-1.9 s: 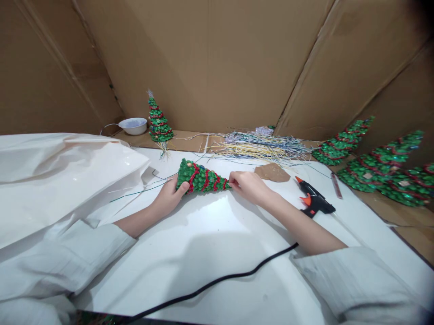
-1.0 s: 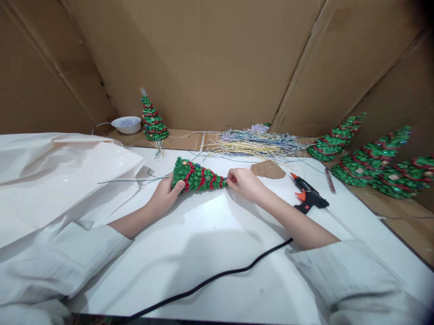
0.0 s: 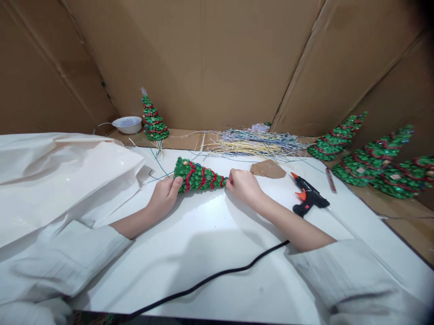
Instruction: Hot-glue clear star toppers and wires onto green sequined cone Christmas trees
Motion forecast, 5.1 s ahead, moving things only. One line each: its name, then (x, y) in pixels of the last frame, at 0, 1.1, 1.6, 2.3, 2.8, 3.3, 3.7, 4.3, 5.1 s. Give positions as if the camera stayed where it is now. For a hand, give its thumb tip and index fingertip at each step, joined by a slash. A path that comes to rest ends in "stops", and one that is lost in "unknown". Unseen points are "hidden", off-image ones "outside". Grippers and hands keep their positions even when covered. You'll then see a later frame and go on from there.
left hand: (180, 178)/(173, 192) (181, 177)/(175, 189) (180, 177)/(174, 190) (180, 177)/(174, 189) (179, 177)/(183, 182) (180, 177)/(183, 183) (180, 177)/(183, 184) (180, 177)/(188, 181) (181, 177)/(188, 177)

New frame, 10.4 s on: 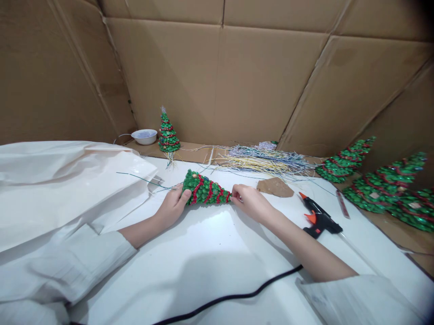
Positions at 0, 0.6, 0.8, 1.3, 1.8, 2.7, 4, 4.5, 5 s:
black and orange hot glue gun: (321, 217) (321, 217) (321, 217) (321, 217) (321, 217) (321, 217) (324, 213) (325, 214) (325, 200)
left hand: (190, 189)/(194, 195) (190, 189)/(194, 196) (190, 189)/(195, 194) (189, 189)/(195, 184) (189, 190)/(195, 191) (190, 190)/(193, 191) unknown
right hand: (234, 198)/(234, 200) (234, 198)/(234, 200) (235, 198)/(234, 200) (234, 198)/(231, 200) (234, 197)/(232, 200) (234, 196)/(231, 200) (307, 218)/(301, 225) (315, 212)/(311, 220) (319, 212)/(332, 221)

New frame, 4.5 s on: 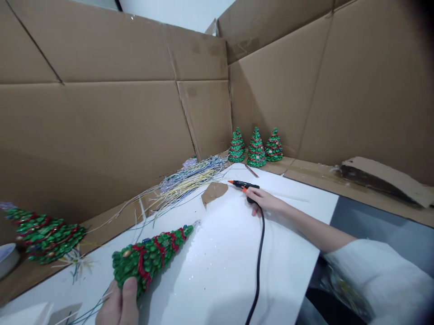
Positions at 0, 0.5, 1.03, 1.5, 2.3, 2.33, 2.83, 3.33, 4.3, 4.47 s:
black and orange hot glue gun: (248, 188) (243, 180) (238, 185) (212, 191) (220, 230) (219, 225) (195, 206) (192, 208) (211, 208) (220, 228)
right hand: (244, 192)/(246, 198) (245, 190)/(254, 188) (242, 198)/(245, 193) (214, 203)/(216, 207) (221, 231)/(218, 226) (220, 228)/(217, 223) (193, 228)/(194, 226) (194, 225)/(193, 227) (208, 217)/(210, 214) (220, 232)/(217, 226)

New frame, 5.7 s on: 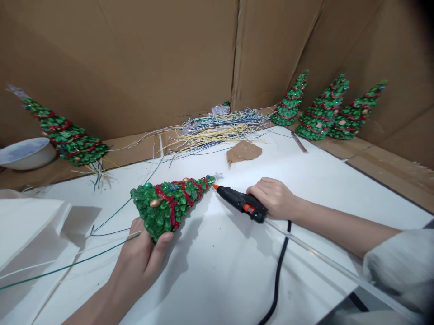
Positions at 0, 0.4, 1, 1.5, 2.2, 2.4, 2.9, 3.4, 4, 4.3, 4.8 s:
left hand: (163, 232)/(165, 233) (169, 236)/(174, 223) (172, 239)/(174, 230) (173, 239)/(174, 229) (172, 238)/(175, 227) (173, 239)/(175, 229) stops

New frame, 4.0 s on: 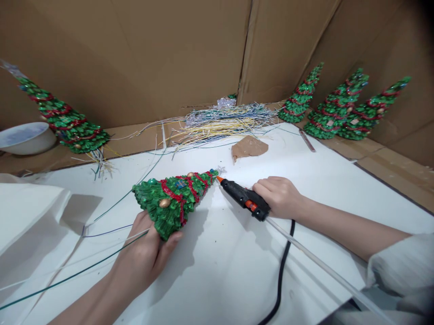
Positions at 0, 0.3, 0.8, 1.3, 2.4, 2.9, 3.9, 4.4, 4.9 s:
black and orange hot glue gun: (247, 199) (247, 199) (247, 198) (259, 175) (282, 147) (278, 151) (283, 161) stops
left hand: (174, 232)/(177, 224) (173, 231)/(177, 221) (173, 231)/(176, 224) (174, 231)/(176, 224) (156, 210)/(156, 217) (150, 207)/(155, 211) unknown
right hand: (253, 196)/(258, 198) (252, 196)/(259, 199) (253, 196)/(256, 196) (254, 183)/(258, 183) (269, 161)/(272, 160) (270, 164)/(279, 169) (232, 181)/(230, 185) (230, 179)/(225, 185) (226, 180)/(223, 186)

